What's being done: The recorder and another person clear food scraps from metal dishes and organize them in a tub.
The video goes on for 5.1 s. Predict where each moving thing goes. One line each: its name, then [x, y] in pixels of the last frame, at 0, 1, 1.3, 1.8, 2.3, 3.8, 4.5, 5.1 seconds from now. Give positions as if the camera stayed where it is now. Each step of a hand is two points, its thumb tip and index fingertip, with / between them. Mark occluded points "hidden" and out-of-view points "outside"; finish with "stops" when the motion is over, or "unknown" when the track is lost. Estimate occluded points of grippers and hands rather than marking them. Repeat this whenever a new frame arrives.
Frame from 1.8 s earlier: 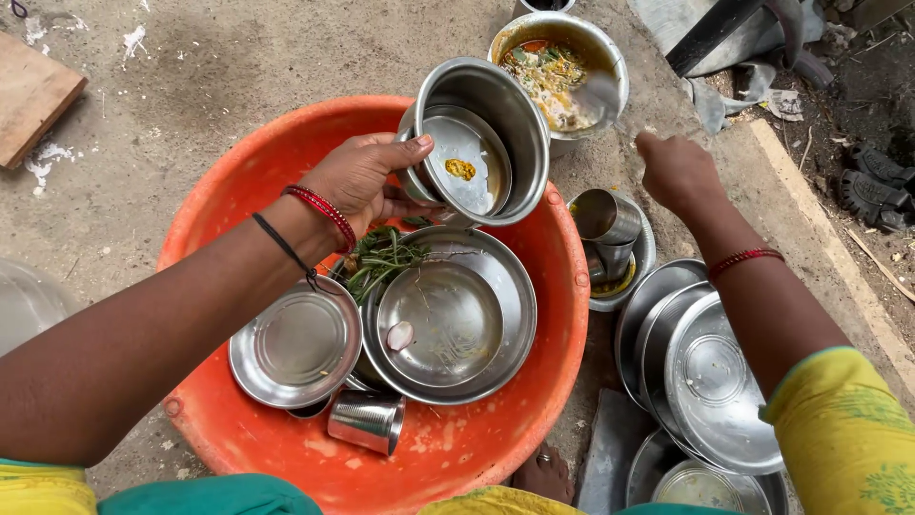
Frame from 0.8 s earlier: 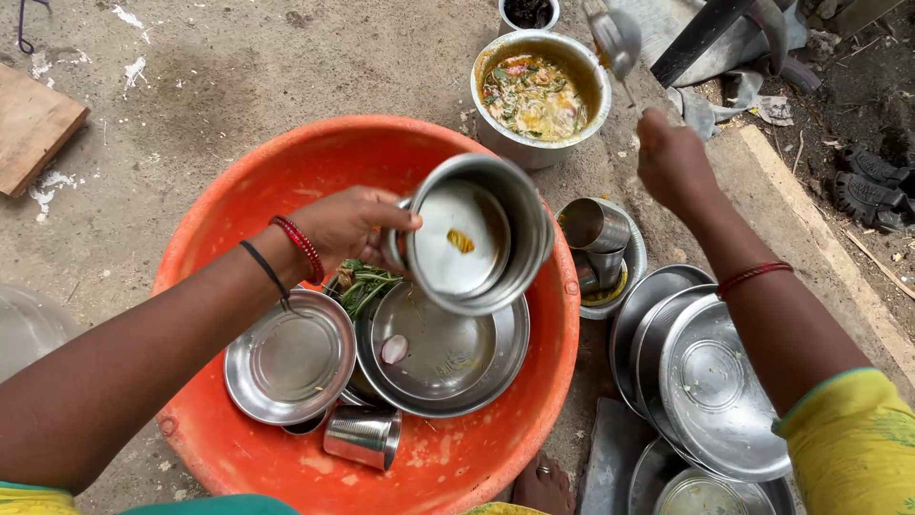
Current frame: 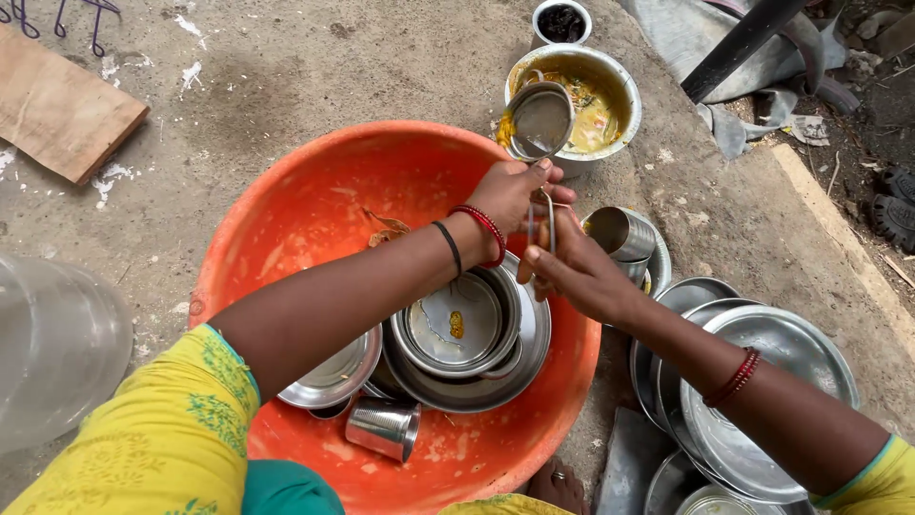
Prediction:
steel pot with handles: [455, 318] [455, 318] [455, 318] [455, 318] [455, 318] [455, 318] [455, 318] [514, 364]
steel tea strainer: [540, 122] [545, 234] [539, 235] [527, 248] [518, 248] [495, 227] [838, 321] [788, 434]
yellow food lump: [456, 325] [456, 325] [456, 325] [456, 325] [456, 325] [456, 325] [456, 325] [513, 379]
left hand: [543, 161]/[557, 181] [516, 241]/[507, 266] [513, 241]/[505, 267] [510, 251]/[501, 273] [506, 260]/[494, 280] [482, 248]/[476, 273] [603, 286]/[597, 281] [471, 328]/[432, 310]
right hand: [543, 241]/[537, 220] [551, 206]/[551, 202] [568, 178]/[560, 184] [523, 242]/[517, 231] [533, 247]/[524, 235] [580, 183]/[583, 182] [830, 309]/[816, 301] unknown

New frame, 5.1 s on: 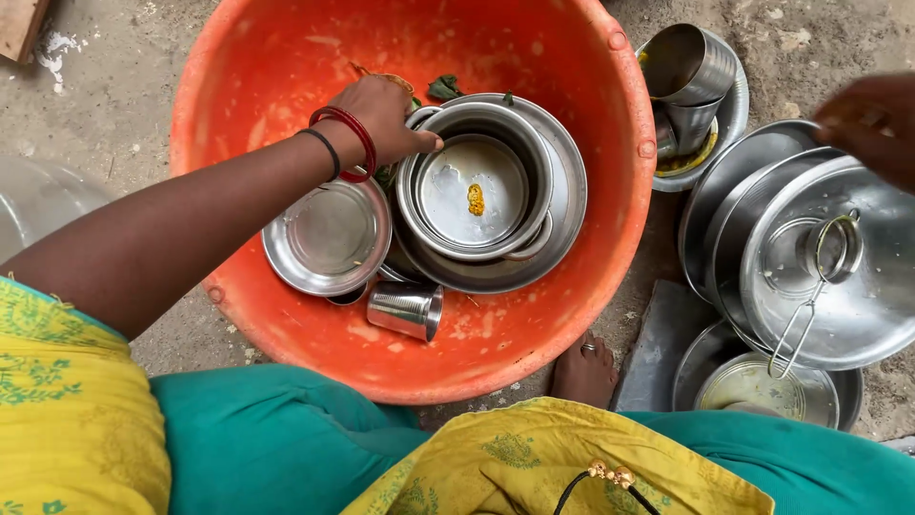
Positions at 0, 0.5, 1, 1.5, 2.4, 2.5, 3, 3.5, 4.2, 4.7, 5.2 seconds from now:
steel pot with handles: [473, 182] [492, 200] [493, 177] [481, 174] [461, 70] [500, 67] outside [826, 207] stops
small smooth steel plate: hidden hidden hidden hidden [431, 181] [431, 181] [431, 181] [431, 181] [489, 167] [553, 108] [889, 131]
large steel plate: [489, 196] [489, 196] [489, 196] [489, 196] [489, 196] [489, 196] [489, 196] [489, 196] [489, 196] [489, 196] [497, 172]
onion piece: hidden hidden hidden hidden [421, 177] [421, 177] [421, 177] [421, 177] [451, 179] [526, 155] [537, 191]
green stems and leaves: [387, 98] [387, 98] [387, 98] [387, 98] [387, 98] [387, 98] [387, 98] [387, 98] [387, 98] [387, 98] [424, 126]
yellow food lump: [475, 199] [475, 192] [481, 200] [535, 149] outside hidden hidden hidden hidden hidden hidden
left hand: [437, 147]/[391, 130] [476, 155]/[455, 164] [476, 117]/[451, 144] [460, 109]/[444, 134] [401, 27]/[411, 37] [445, 18]/[451, 25] [847, 115]/[810, 109] [437, 140]/[413, 116] [393, 113]/[396, 111] [454, 92]/[477, 53] [539, 96]/[517, 73]

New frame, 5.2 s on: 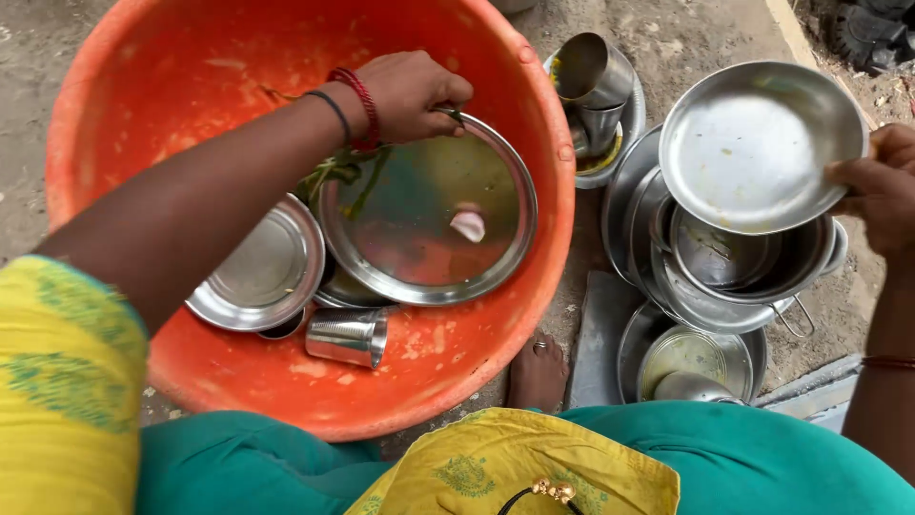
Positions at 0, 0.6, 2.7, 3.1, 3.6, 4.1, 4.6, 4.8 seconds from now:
small smooth steel plate: [762, 146] [640, 150] [625, 115] stops
large steel plate: [426, 209] [417, 52] hidden [187, 87] [346, 127] stops
small ridged steel plate: hidden [387, 219] [387, 219] [397, 170] [383, 37] outside outside outside
onion piece: [467, 225] [505, 137] outside outside outside hidden hidden hidden
green stems and leaves: [343, 175] [328, 151] outside outside outside hidden hidden hidden
bunch of green leaves: hidden [380, 221] [380, 221] [387, 178] [355, 52] outside outside outside
left hand: [458, 134]/[434, 113] outside unknown
right hand: [837, 159]/[844, 160] [702, 129]/[721, 115] [428, 131]/[426, 102] [432, 100]/[431, 83] outside outside outside outside

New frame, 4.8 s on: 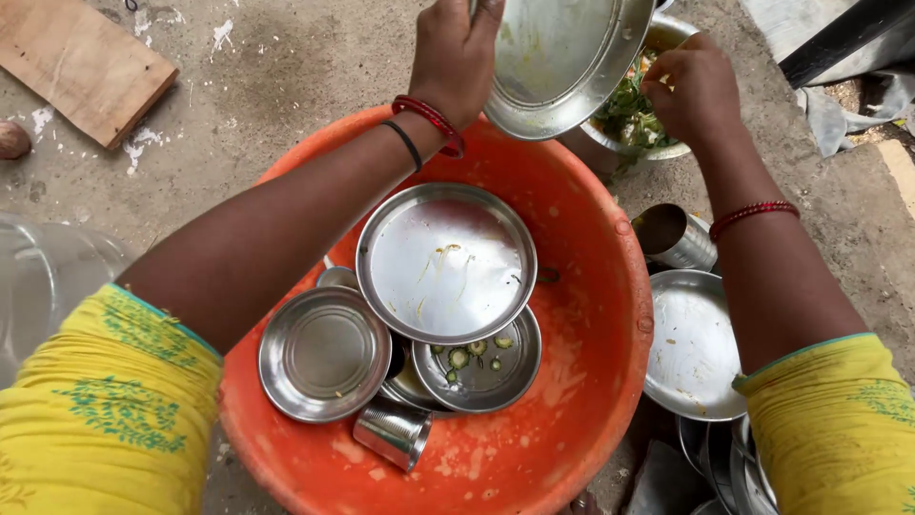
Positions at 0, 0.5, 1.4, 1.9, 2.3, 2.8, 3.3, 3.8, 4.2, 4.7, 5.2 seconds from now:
large steel plate: [446, 263] [446, 263] [446, 263] [446, 263] [446, 263] [446, 263] [446, 263] [481, 242] [465, 162] [461, 155] [433, 163]
small ridged steel plate: [565, 50] [428, 235] [474, 244] [474, 244] [474, 244] [474, 244] [474, 244] [494, 210] hidden hidden hidden
small deep steel dish: [476, 358] [476, 358] [587, 386] [672, 136] outside [645, 62] [465, 243] [441, 212] [430, 156] [413, 162] [395, 167]
bitter gourd slices: [469, 353] [469, 353] [558, 395] [637, 158] hidden hidden hidden hidden hidden hidden hidden
left hand: [502, 2]/[493, 0] [398, 212]/[392, 221] [431, 226]/[402, 221] [618, 101]/[628, 97] outside [581, 39]/[588, 16] [447, 238]/[426, 243] [452, 295]/[478, 236] [421, 211]/[425, 190] [423, 202]/[422, 190] [400, 218]/[396, 205]

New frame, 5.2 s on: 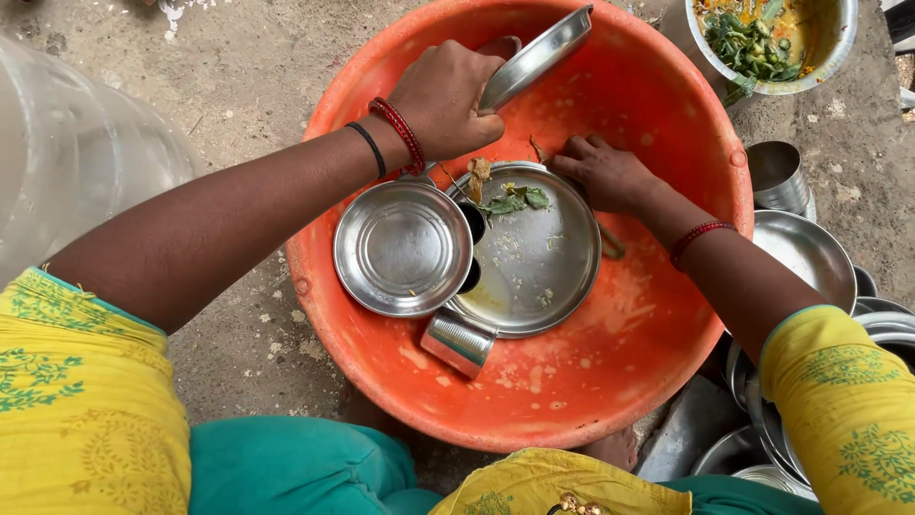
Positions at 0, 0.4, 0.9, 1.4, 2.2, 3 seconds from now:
large steel plate: [533, 60] [548, 65] [540, 61] [544, 59] [554, 78] [513, 183]
small deep steel dish: [496, 54] [509, 54] [504, 53] [510, 46] [505, 63] [474, 141]
large steel plate with crumbs: [518, 249] [518, 249] [518, 249] [518, 249] [585, 246] [710, 247]
small dark cup: [469, 222] [469, 222] [469, 222] [469, 222] [501, 229] [629, 197]
small dark cup: [469, 273] [469, 273] [469, 273] [469, 273] [501, 281] [635, 283]
green leaf with dry peel: [513, 200] [513, 200] [513, 200] [513, 200] [571, 190] [685, 163]
left hand: [488, 115]/[485, 100] [499, 118]/[494, 104] [494, 117]/[490, 104] [495, 116]/[493, 101] [504, 125]/[499, 113] [496, 221]/[495, 213]
right hand: [564, 193]/[549, 170] [559, 192]/[542, 166] [615, 169]/[621, 154] [789, 15]/outside [630, 202]/[647, 192] [816, 192]/[826, 199]

